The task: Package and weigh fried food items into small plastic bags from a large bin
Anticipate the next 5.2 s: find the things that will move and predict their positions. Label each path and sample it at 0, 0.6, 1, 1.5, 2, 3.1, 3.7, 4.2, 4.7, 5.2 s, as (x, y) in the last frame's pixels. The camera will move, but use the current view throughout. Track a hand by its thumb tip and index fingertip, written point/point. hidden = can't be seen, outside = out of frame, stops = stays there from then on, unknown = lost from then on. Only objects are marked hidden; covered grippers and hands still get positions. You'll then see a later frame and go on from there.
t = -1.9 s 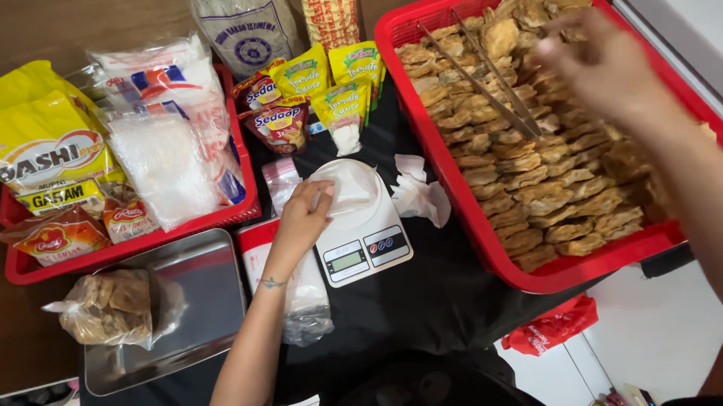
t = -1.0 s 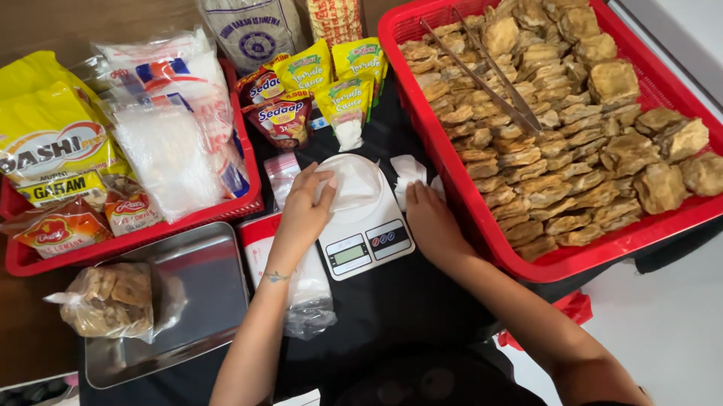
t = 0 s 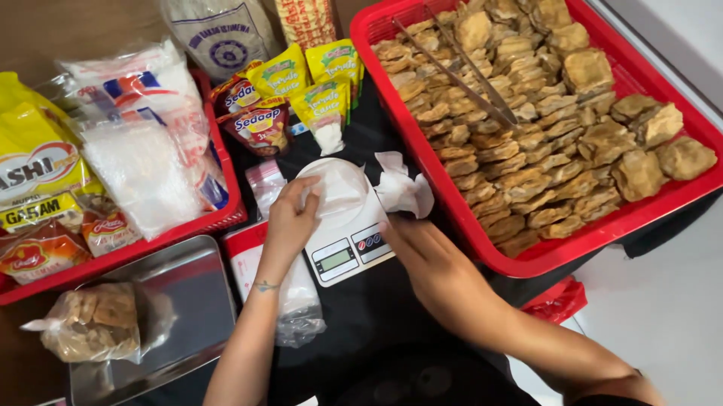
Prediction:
fried tofu piece: (607, 143) (607, 143) (606, 133) (552, 144) (477, 183) stops
fried tofu piece: (660, 124) (660, 124) (660, 124) (660, 124) (660, 124) (623, 134) (506, 222) stops
right hand: (407, 254)/(386, 222) (625, 150)/(586, 116) (601, 154)/(614, 127) (573, 137)/(568, 128) (509, 152)/(489, 141) (640, 141)/(635, 114) (525, 197)/(531, 183) (499, 199)/(485, 195) (608, 69)/(595, 62) (698, 56)/(713, 69)

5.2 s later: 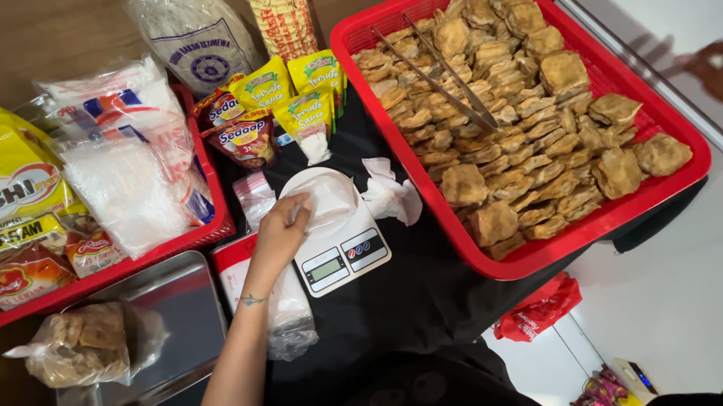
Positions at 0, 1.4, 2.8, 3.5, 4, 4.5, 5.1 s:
fried tofu piece: (564, 72) (555, 73) hidden (440, 152) stops
fried tofu piece: (615, 111) (615, 111) (615, 111) (615, 111) (602, 111) (574, 111) (497, 187)
right hand: (671, 50)/(686, 62) (564, 68)/(558, 46) (436, 142)/(432, 140) (602, 103)/(644, 89) (607, 116)/(586, 89) (574, 128)/(578, 113) (518, 201)/(496, 194)

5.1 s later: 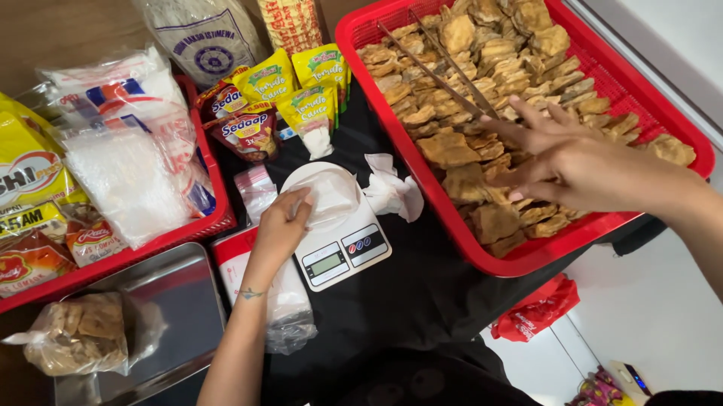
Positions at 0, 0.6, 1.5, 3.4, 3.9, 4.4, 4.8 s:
fried tofu piece: (621, 173) (621, 173) (609, 131) (482, 149) stops
fried tofu piece: (669, 151) (669, 151) (669, 151) (672, 138) (505, 105) (440, 130) (439, 132)
right hand: (524, 199)/(502, 192) (631, 159)/(668, 155) (616, 111)/(618, 112) (665, 121)/(689, 126) (527, 102)/(528, 96) (452, 129)/(449, 126) (544, 39)/(566, 30)

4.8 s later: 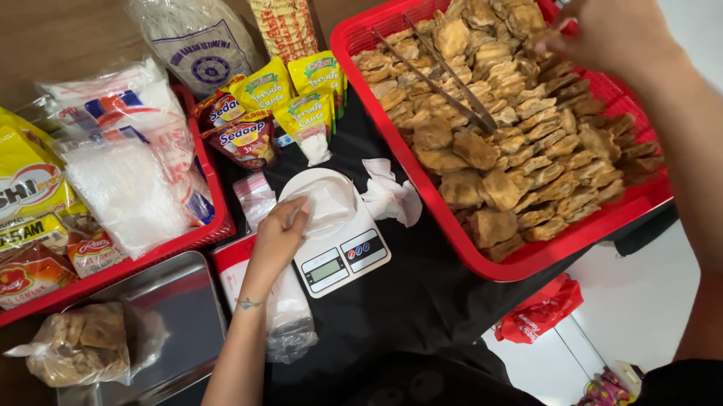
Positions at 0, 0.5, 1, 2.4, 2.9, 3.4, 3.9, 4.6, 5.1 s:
fried tofu piece: (544, 42) (541, 46) (553, 39) (459, 122) stops
fried tofu piece: (525, 19) (525, 19) (525, 19) (524, 18) (528, 22) (535, 42) (511, 160) (519, 163) (519, 163)
right hand: (534, 42)/(555, 32) (523, 48)/(577, 54) (553, 34)/(583, 32) (519, 15)/(534, 12) (518, 27)/(554, 29) (534, 33)/(545, 35) (513, 179)/(541, 180) (500, 44)/(536, 7) (513, 19)/(529, 16)

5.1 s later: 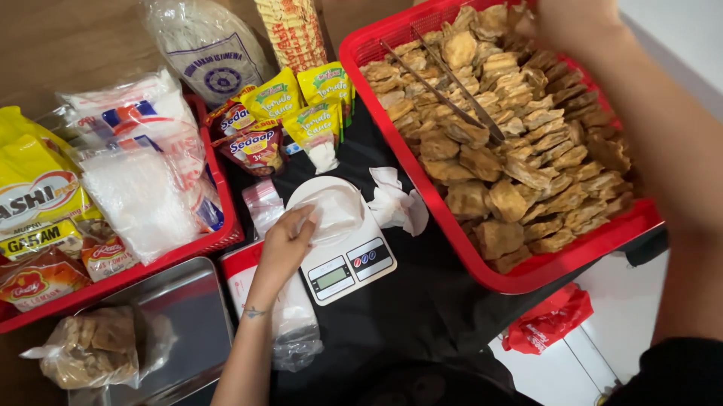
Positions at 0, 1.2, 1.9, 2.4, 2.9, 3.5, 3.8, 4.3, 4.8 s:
fried tofu piece: (522, 23) (596, 131) (561, 86) stops
fried tofu piece: (491, 21) (491, 21) (491, 21) (497, 16) (522, 82) (544, 210) stops
fried tofu piece: (459, 48) (459, 48) (459, 48) (459, 48) (459, 48) (459, 48) (459, 48) (457, 47) (466, 35)
right hand: (520, 30)/(537, 26) (587, 115)/(622, 118) (478, 36)/(506, 20) (488, 11)/(500, 2) (549, 80)/(541, 85) (530, 243)/(540, 225) (516, 102)/(511, 90) (464, 52)/(457, 25) (468, 38)/(478, 23)

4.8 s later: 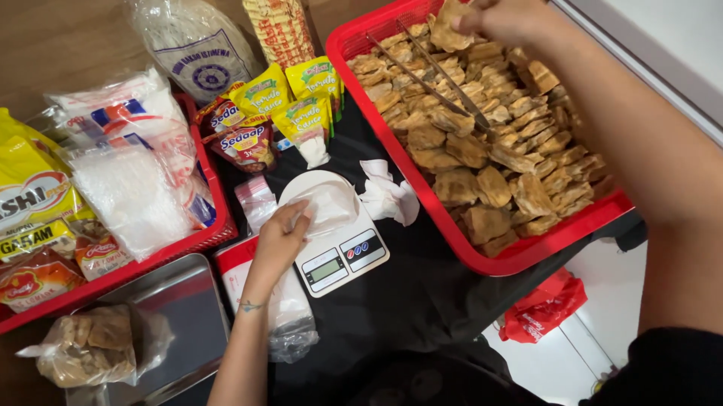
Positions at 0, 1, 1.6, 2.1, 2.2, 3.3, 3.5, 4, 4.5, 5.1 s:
fried tofu piece: (451, 26) (459, 162) (457, 167) (471, 175) (472, 166) (323, 176) (325, 178) (331, 179) (331, 179) (313, 209)
small clear plastic bag: (327, 205) (327, 206) (323, 208) (322, 209) (322, 209) (321, 209) (321, 209) (324, 210) (321, 209) (312, 207)
left hand: (306, 215)/(310, 201) (303, 218)/(308, 202) (296, 226)/(304, 200) (298, 222)/(301, 201) (297, 221)/(301, 201) (298, 218)/(299, 194) (298, 217)/(299, 194) (303, 218)/(304, 194) (300, 221)/(298, 196) (299, 222)/(295, 190)
right hand: (452, 29)/(463, 15) (480, 184)/(473, 166) (468, 172)/(466, 149) (494, 178)/(485, 158) (495, 168)/(487, 152) (326, 176)/(323, 178) (328, 178)/(327, 183) (336, 182)/(333, 189) (337, 180)/(335, 188) (319, 209)/(323, 200)

